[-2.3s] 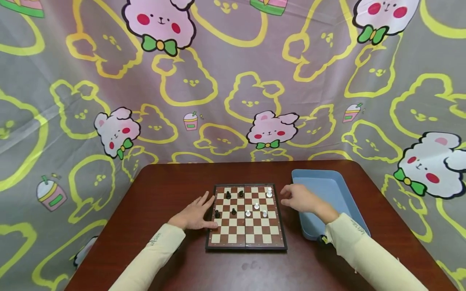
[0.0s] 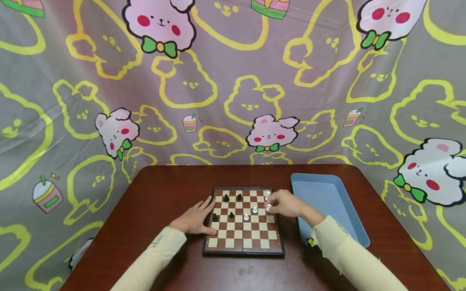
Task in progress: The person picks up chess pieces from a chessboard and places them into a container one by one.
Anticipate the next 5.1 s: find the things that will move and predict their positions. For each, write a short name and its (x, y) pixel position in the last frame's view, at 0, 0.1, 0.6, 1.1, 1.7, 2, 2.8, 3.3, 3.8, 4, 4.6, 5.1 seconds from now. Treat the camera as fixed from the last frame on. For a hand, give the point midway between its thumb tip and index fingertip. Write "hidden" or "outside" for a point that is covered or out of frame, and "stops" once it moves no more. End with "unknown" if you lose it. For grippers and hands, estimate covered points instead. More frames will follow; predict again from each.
small white chess pawn: (268, 208) (272, 203) (288, 189) (294, 186) (300, 186) (301, 201) stops
right hand: (266, 210) (270, 206) (286, 191) (293, 187) (298, 188) (300, 187) (284, 186) (272, 189) (267, 196) (266, 198) (266, 199) (267, 194)

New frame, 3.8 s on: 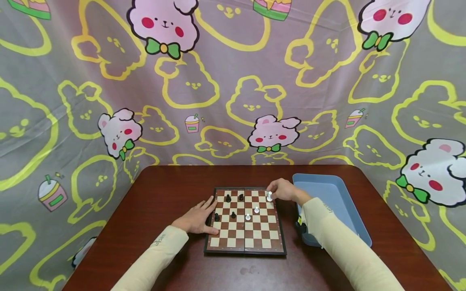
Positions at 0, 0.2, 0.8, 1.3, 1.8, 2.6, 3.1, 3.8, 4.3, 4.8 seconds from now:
tall white chess piece: (269, 196) (269, 196) (269, 196) (270, 192) (279, 185) (309, 185) (318, 190) (317, 195) hidden hidden
right hand: (268, 196) (268, 198) (268, 199) (269, 194) (277, 188) (307, 186) (316, 193) (317, 193) (302, 192) (282, 193)

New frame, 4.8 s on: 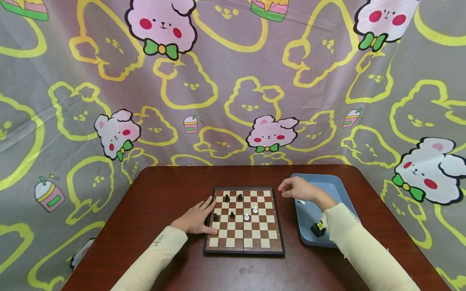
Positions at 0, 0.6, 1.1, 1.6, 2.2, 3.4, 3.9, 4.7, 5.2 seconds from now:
small white chess pawn: (256, 209) (256, 209) (256, 209) (255, 210) (255, 209) (273, 190) (289, 187) (309, 189) (314, 191)
right hand: (280, 193) (264, 200) (256, 207) (252, 211) (254, 212) (271, 192) (287, 188) (307, 191) (312, 193)

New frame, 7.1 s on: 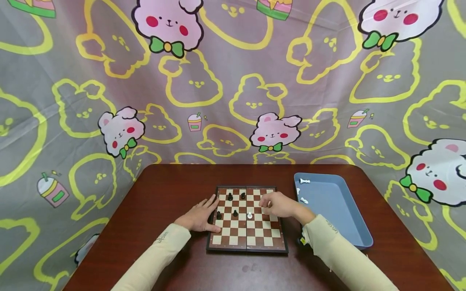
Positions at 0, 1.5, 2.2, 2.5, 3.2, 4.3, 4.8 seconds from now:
small white chess pawn: (250, 215) (250, 213) (266, 205) (276, 197) (299, 188) (325, 193) (303, 193)
right hand: (261, 210) (249, 216) (265, 207) (275, 199) (298, 191) (322, 195) (317, 193)

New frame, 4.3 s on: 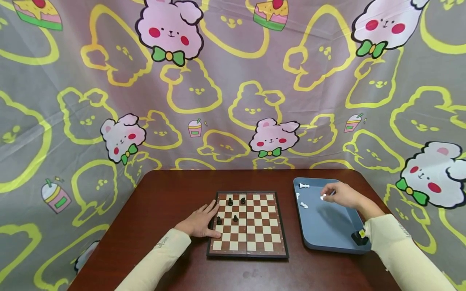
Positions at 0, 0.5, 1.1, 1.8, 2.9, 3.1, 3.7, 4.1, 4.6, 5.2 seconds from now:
small white chess pawn: (323, 196) (301, 196) stops
black chess piece: (242, 201) (242, 201) (242, 201) (242, 201) (242, 201) (243, 200) (244, 200) (250, 201) (259, 198) (271, 194)
right hand: (322, 199) (316, 197) (287, 194) (259, 198) (241, 202) (241, 202) (243, 201) (249, 202) (258, 199) (271, 195)

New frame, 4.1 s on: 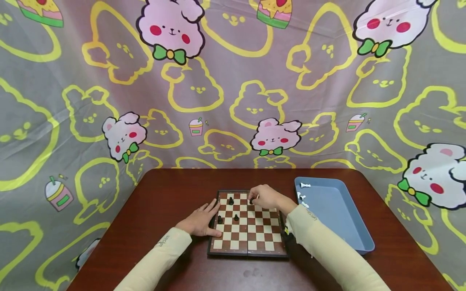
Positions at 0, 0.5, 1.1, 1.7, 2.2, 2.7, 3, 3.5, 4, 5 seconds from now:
black chess piece: (251, 201) (260, 198) (272, 195) (289, 192) (302, 193) (313, 196) (316, 197) (308, 200) (308, 200) hidden
right hand: (250, 201) (259, 199) (272, 195) (289, 192) (302, 193) (312, 196) (316, 197) (317, 196) (305, 195) (271, 201)

